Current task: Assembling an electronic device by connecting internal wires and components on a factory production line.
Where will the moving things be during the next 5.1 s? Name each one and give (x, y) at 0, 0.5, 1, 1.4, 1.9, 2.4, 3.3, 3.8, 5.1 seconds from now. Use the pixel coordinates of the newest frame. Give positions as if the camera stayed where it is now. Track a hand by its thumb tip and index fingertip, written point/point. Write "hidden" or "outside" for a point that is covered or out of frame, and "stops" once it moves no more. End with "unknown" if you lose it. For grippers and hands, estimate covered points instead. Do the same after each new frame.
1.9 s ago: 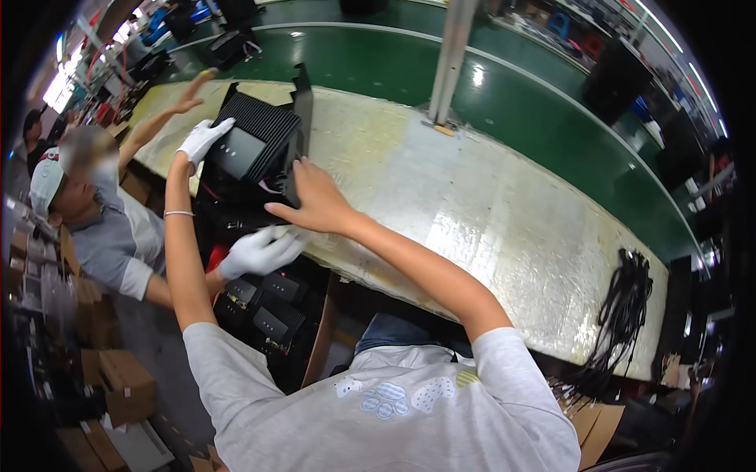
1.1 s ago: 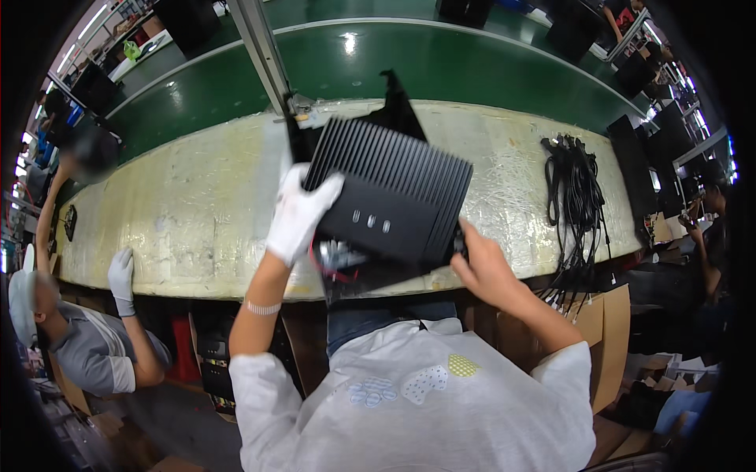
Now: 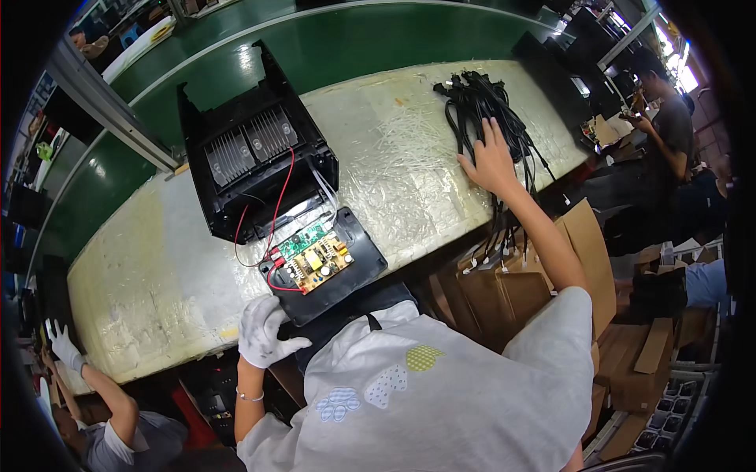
bundled black power cord: hidden (486, 131) (388, 120) (393, 109) (360, 87) (320, 138) (305, 166) (294, 151) (294, 151)
left hand: (307, 338)/(283, 312) (314, 289)/(302, 267) (391, 92)/(424, 119) (377, 77)/(403, 105) unknown
right hand: (463, 151)/(480, 143) (491, 139)/(494, 136) (477, 122)/(466, 125) (475, 158)/(466, 184) (400, 187)/(383, 206) (335, 220)/(337, 217) (341, 227)/(335, 224) (381, 148)/(375, 142) (359, 194)/(358, 187)

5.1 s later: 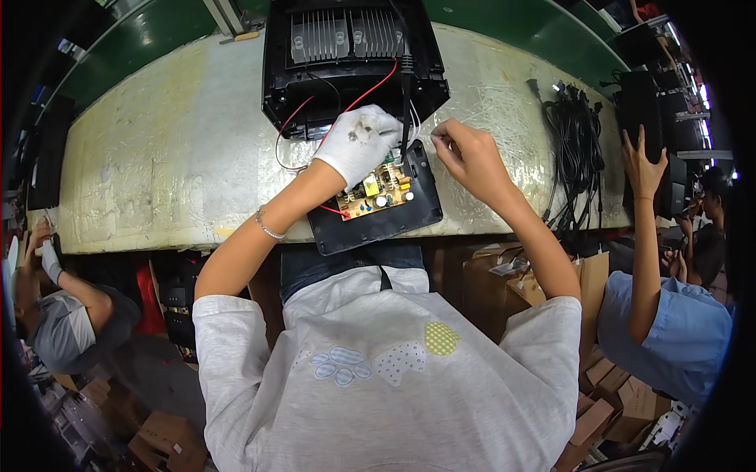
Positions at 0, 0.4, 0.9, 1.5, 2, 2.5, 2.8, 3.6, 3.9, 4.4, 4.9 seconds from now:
black ribbed cover with circuit board: (374, 198) (374, 198) (374, 198) (374, 198) (374, 198) (374, 198) (374, 198) (382, 204) (372, 192) (389, 173) (385, 170)
left hand: (392, 135)/(387, 139) (391, 131)/(388, 127) (408, 141)/(420, 133) (398, 151)/(409, 136) (404, 145)/(417, 135) (421, 136)/(409, 117) (427, 125)/(403, 112) (352, 272)/(361, 258) (342, 200)/(310, 158) (349, 162)/(340, 134) (348, 164)/(339, 134)
right hand: (437, 142)/(440, 135) (428, 147)/(424, 139) (423, 144)/(422, 133) (429, 140)/(430, 132) (428, 142)/(430, 134) (451, 138)/(453, 137) (437, 136)/(442, 133) (324, 141)/(305, 138) (336, 145)/(348, 118) (384, 111)/(364, 87) (376, 117)/(357, 108)

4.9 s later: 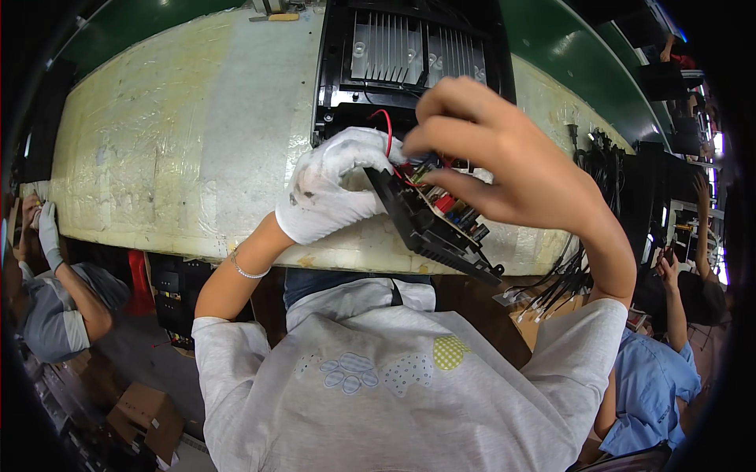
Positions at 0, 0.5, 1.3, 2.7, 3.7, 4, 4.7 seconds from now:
black device housing with heat sinks: (413, 65) (413, 65) (413, 65) (469, 35) (608, 21) stops
black ribbed cover with circuit board: (435, 219) (430, 220) (428, 227) outside (646, 22) stops
left hand: (393, 203)/(392, 171) (390, 198)/(388, 167) (390, 205)/(387, 177) (442, 26)/outside (416, 79)/(405, 42) (417, 88)/(410, 59) (424, 77)/(413, 61)
right hand: (443, 169)/(429, 158) (438, 183)/(427, 171) (433, 185)/(422, 174) (474, 122)/(486, 78) (427, 215)/(421, 168) (395, 435)/(408, 421) outside

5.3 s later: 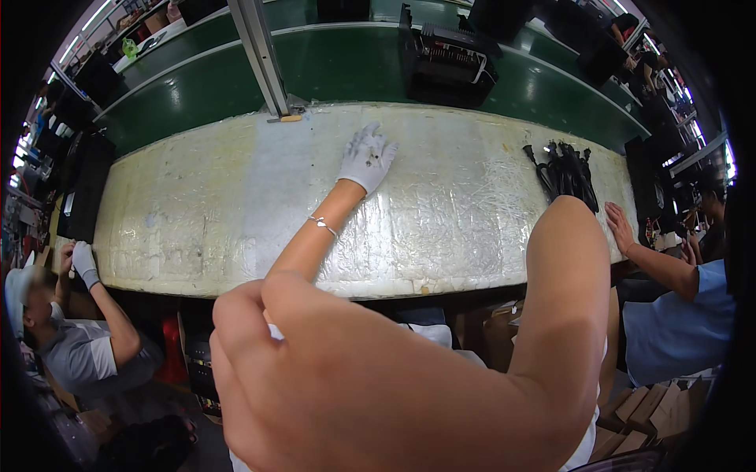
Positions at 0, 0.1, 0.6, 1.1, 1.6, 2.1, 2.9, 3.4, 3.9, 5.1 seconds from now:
black device housing with heat sinks: hidden hidden hidden hidden hidden (73, 204) (73, 204) (149, 229) (226, 245) (396, 152)
black ribbed cover with circuit board: hidden hidden hidden hidden hidden hidden (58, 236) (117, 218) (199, 235) (402, 283)
left hand: (391, 147)/(384, 142) (389, 147)/(381, 142) (398, 149)/(387, 141) (393, 148)/(382, 139) (390, 148)/(380, 140) (379, 145)/(370, 129) (219, 101)/(191, 90) (108, 213)/(104, 234) (169, 236)/(165, 230) (351, 318)/(350, 306)
right hand: (401, 422)/(408, 407) (395, 417)/(400, 401) (444, 380)/(459, 345) (468, 386)/(487, 337) (398, 269)/(405, 224) (385, 144)/(388, 132) (371, 146)/(376, 128) (191, 235)/(183, 195) (319, 262)/(300, 226) (552, 208)/(562, 197)

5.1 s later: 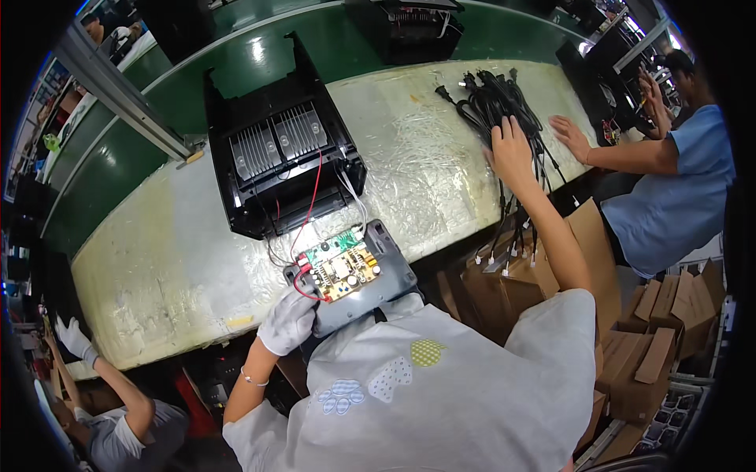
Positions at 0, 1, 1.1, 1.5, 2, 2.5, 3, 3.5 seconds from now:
bundled black power cord: (490, 124) (312, 133) (302, 137) (316, 139) (338, 141) (302, 145) (335, 146) (335, 146)
left hand: (316, 324)/(309, 314) (120, 101)/(139, 80) (115, 92)/(135, 75) (123, 79)/(155, 67) (160, 77)/(226, 72) (243, 69)/(247, 76) (369, 233)/(352, 223) (356, 216)/(350, 204)
right hand: (490, 142)/(497, 127) (360, 210)/(335, 234) (357, 222)/(336, 247) (364, 234)/(362, 230) (365, 232)/(364, 228) (383, 209)/(377, 199) (404, 147)/(400, 143) (367, 201)/(362, 198)

